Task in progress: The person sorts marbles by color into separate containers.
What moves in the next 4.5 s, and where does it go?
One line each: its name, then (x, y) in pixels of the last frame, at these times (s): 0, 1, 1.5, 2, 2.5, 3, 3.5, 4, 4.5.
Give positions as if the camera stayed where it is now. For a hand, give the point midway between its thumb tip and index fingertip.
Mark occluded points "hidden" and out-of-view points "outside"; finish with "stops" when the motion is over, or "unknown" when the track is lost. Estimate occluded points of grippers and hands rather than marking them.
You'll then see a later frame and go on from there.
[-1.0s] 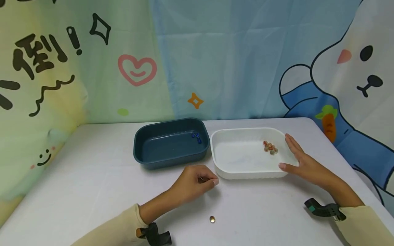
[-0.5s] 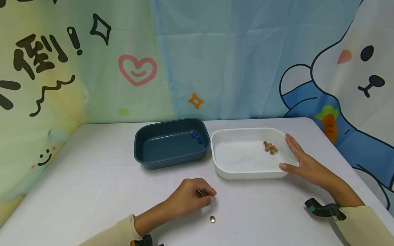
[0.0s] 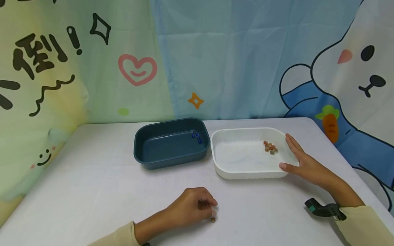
left hand: (219, 208) (220, 215) (220, 215) (221, 210) (221, 211) (219, 205) (222, 196) (232, 183) (236, 165)

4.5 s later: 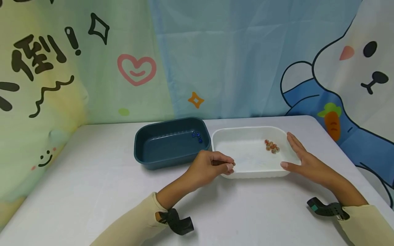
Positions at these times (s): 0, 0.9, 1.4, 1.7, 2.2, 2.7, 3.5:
left hand: (237, 164) (235, 153) (236, 146) (235, 142) stops

